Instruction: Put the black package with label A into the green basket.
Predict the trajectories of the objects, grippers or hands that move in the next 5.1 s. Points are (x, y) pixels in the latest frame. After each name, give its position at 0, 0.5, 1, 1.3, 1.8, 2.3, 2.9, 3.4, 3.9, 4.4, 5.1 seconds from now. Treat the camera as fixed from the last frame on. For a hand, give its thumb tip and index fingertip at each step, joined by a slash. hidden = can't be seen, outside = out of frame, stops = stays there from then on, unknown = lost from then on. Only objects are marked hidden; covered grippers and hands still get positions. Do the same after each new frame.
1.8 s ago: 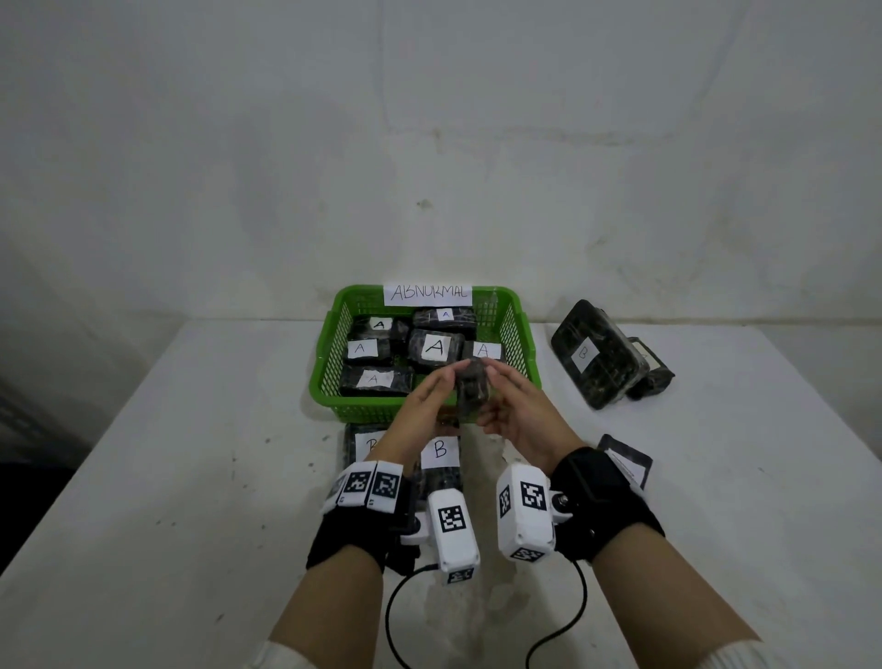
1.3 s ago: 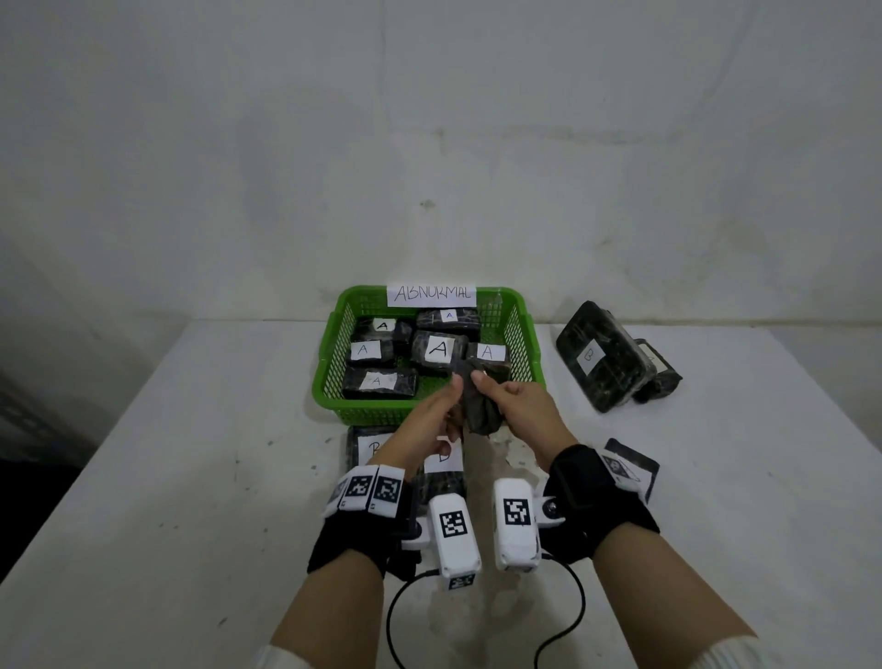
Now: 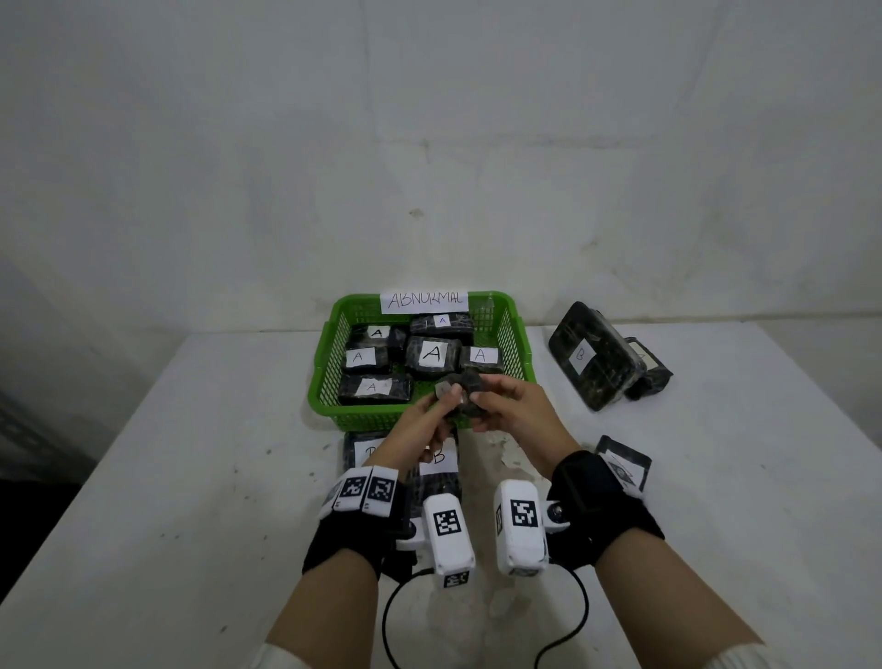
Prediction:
small black package labeled A: (463, 393) (475, 396) (475, 398) (464, 383) (485, 320) (476, 330) (472, 333) (468, 338) (467, 342) (481, 342) (481, 342)
large flat black package labeled B: (594, 355) (594, 355) (594, 355) (594, 355) (594, 355) (594, 355) (594, 355) (594, 355) (594, 355) (594, 355) (566, 350)
left hand: (454, 382)/(461, 403) (466, 388)/(459, 389) (465, 402)/(464, 377) (432, 384)/(437, 366) (417, 384)/(409, 397) (412, 387)/(408, 418) (411, 387)/(407, 416) (411, 387)/(407, 418) (411, 387)/(408, 418) (411, 387)/(404, 399) (508, 399)/(496, 404)
right hand: (472, 395)/(464, 380) (488, 385)/(468, 394) (483, 392)/(472, 399) (481, 384)/(491, 389) (502, 319)/(512, 324) (503, 328)/(511, 319) (501, 331)/(502, 303) (479, 349)/(483, 347) (474, 348)/(462, 348) (512, 302)/(509, 301) (583, 358)/(593, 369)

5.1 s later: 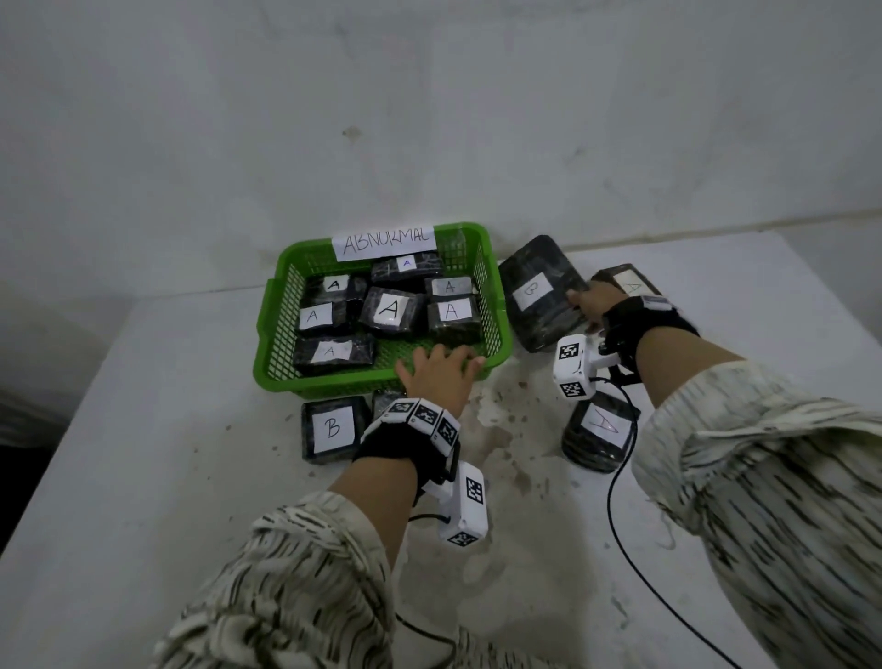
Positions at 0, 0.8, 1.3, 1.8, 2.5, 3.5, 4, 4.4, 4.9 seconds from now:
long black package labeled A: (630, 286) (597, 308) (543, 265) (447, 335) (434, 334) (434, 360) (435, 358) (431, 347) (430, 330)
large flat black package labeled B: (544, 291) (531, 315) stops
left hand: (478, 355)/(468, 359) (478, 357)/(469, 357) (464, 313)/(466, 315) (424, 294)/(417, 307) (429, 323)/(408, 299) (425, 314)/(417, 293) (427, 326)/(432, 315) (420, 334)/(424, 321) (428, 345)/(418, 315)
right hand: (568, 296)/(581, 307) (595, 315)/(621, 298) (523, 252)/(558, 228) (451, 280)/(466, 297) (432, 318)/(451, 297) (447, 311)/(452, 316) (436, 319)/(431, 319) (436, 330)/(433, 318) (433, 350)/(437, 310)

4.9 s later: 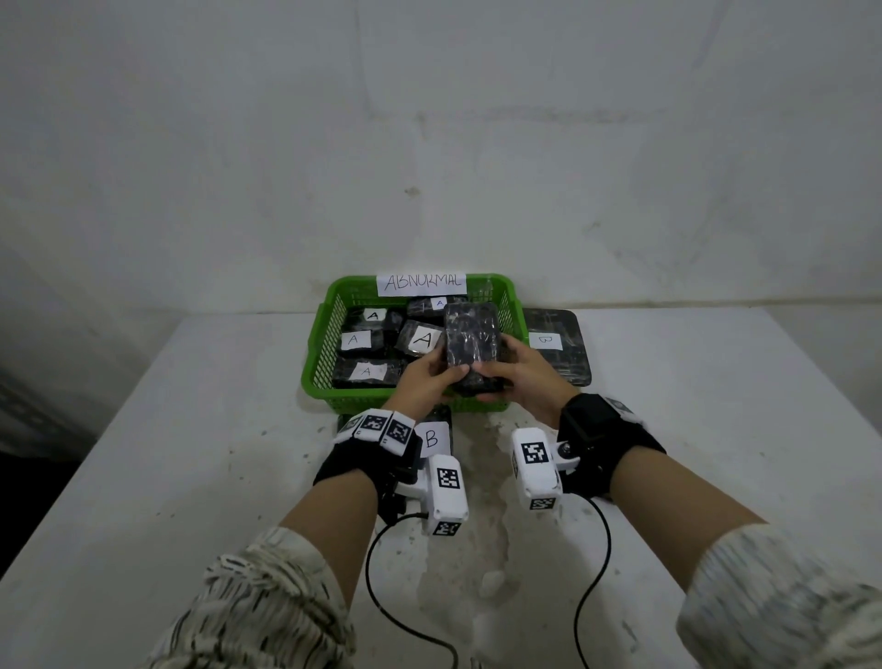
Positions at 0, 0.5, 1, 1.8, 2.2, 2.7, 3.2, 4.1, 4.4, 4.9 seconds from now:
long black package labeled A: (474, 348) (478, 357) (475, 372) (474, 353) (471, 338) (470, 362) (474, 360) (462, 336) (459, 347) (467, 348)
left hand: (465, 365)/(456, 341) (457, 367)/(461, 336) (470, 337)/(464, 327) (472, 359)/(461, 327) (467, 350)/(447, 313) (471, 329)/(466, 342) (472, 336)/(477, 335) (456, 324)/(446, 300) (426, 304)/(458, 311) (460, 340)/(463, 330)
right hand: (471, 369)/(474, 338) (489, 329)/(484, 348) (477, 342)/(494, 339) (462, 376)/(483, 330) (471, 351)/(494, 313) (468, 365)/(465, 343) (480, 326)/(476, 316) (470, 332)/(487, 295) (462, 346)/(473, 312) (462, 354)/(454, 334)

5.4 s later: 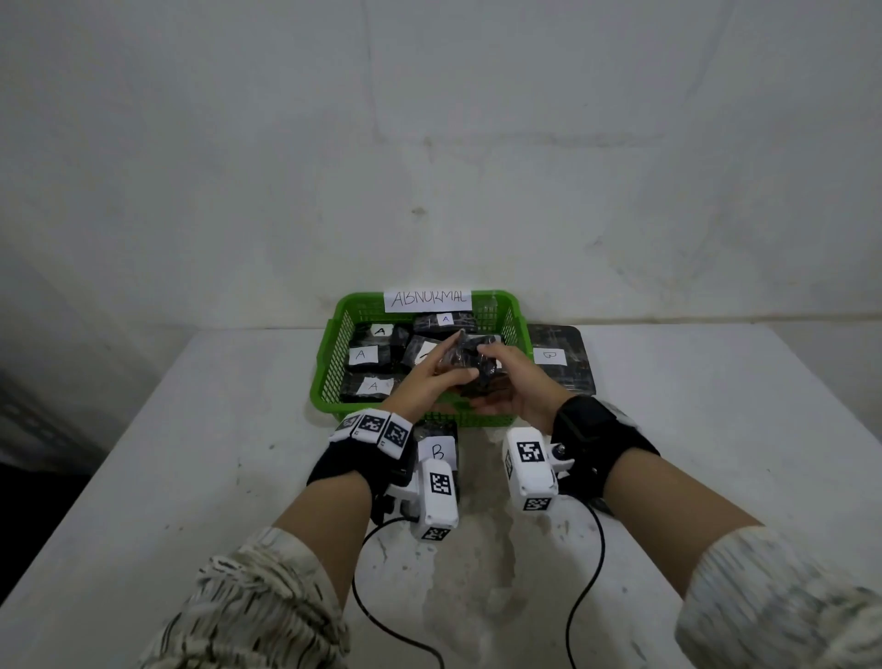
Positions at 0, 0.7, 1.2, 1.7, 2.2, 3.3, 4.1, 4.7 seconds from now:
long black package labeled A: (475, 364) (453, 364) (458, 365) (440, 358) (442, 366) (432, 385) (440, 398) (440, 398)
black package with red A label: hidden hidden hidden (597, 501) (597, 501) hidden (615, 503) (532, 385)
left hand: (476, 373)/(465, 332) (444, 339)/(439, 327) (458, 357)/(471, 379) (389, 335)/(443, 366) (406, 353)/(411, 363) (409, 406)/(388, 402) (500, 447)/(491, 405) (499, 376)/(490, 368)
right hand: (474, 344)/(469, 354) (461, 357)/(460, 329) (468, 364)/(463, 356) (451, 401)/(447, 341) (483, 350)/(472, 362) (461, 385)/(471, 396) (560, 476)/(601, 424) (495, 400)/(521, 337)

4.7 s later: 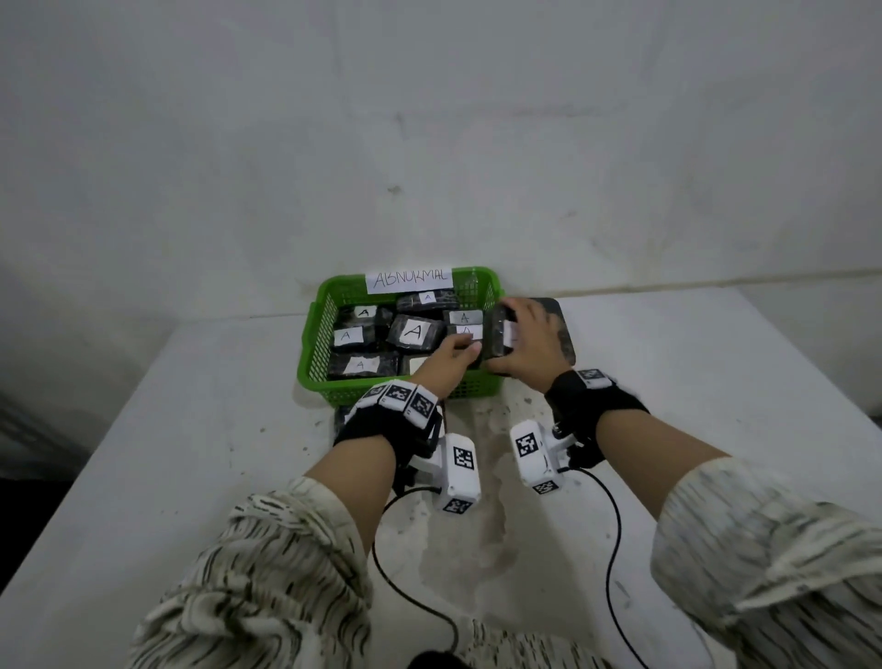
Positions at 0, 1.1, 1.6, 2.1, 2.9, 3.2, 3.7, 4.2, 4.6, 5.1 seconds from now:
black package with red A label: (507, 335) (447, 343) (444, 332) (441, 339) (422, 341) (428, 337) (440, 339) (441, 341) (438, 341) (446, 332)
left hand: (480, 343)/(473, 337) (437, 330)/(435, 318) (442, 328)/(432, 308) (435, 332)/(423, 319) (437, 307)/(433, 322) (427, 311)/(436, 322) (435, 327)/(438, 320) (438, 347)/(423, 321) (413, 311)/(445, 335) (444, 329)/(448, 336)
right hand: (478, 366)/(500, 305) (449, 326)/(446, 307) (443, 343)/(462, 301) (456, 318)/(454, 308) (460, 321)/(448, 311) (454, 312)/(452, 315) (447, 335)/(451, 328) (442, 354)/(449, 324) (443, 325)/(447, 306) (449, 323)/(442, 323)

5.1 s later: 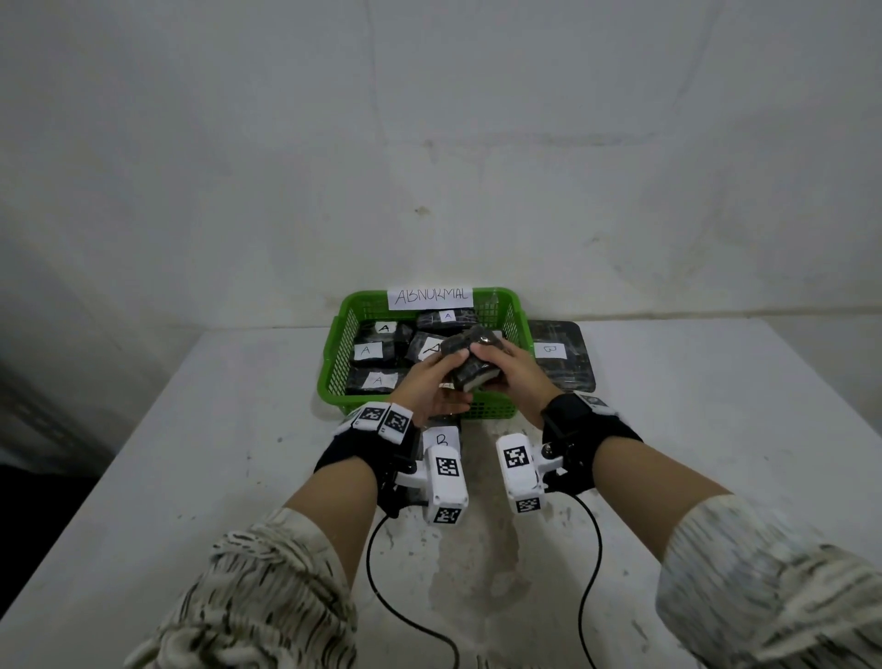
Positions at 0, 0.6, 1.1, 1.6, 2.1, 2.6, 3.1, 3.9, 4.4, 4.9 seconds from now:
black package with red A label: (471, 359) (463, 358) (469, 364) (474, 360) (478, 361) (474, 364) (466, 351) (462, 364) (459, 354) (450, 349)
left hand: (465, 351)/(468, 357) (436, 334)/(458, 360) (446, 347)/(446, 346) (460, 361)/(461, 349) (460, 354)/(468, 344) (469, 352)/(473, 337) (442, 316)/(438, 327) (457, 347)/(458, 342) (440, 337)/(463, 345) (424, 322)/(438, 331)
right hand: (470, 344)/(463, 344) (461, 336)/(457, 342) (483, 338)/(481, 329) (465, 332)/(472, 338) (478, 326)/(483, 350) (477, 337)/(483, 348) (490, 320)/(465, 329) (467, 339)/(471, 350) (462, 355)/(471, 347) (470, 341)/(455, 355)

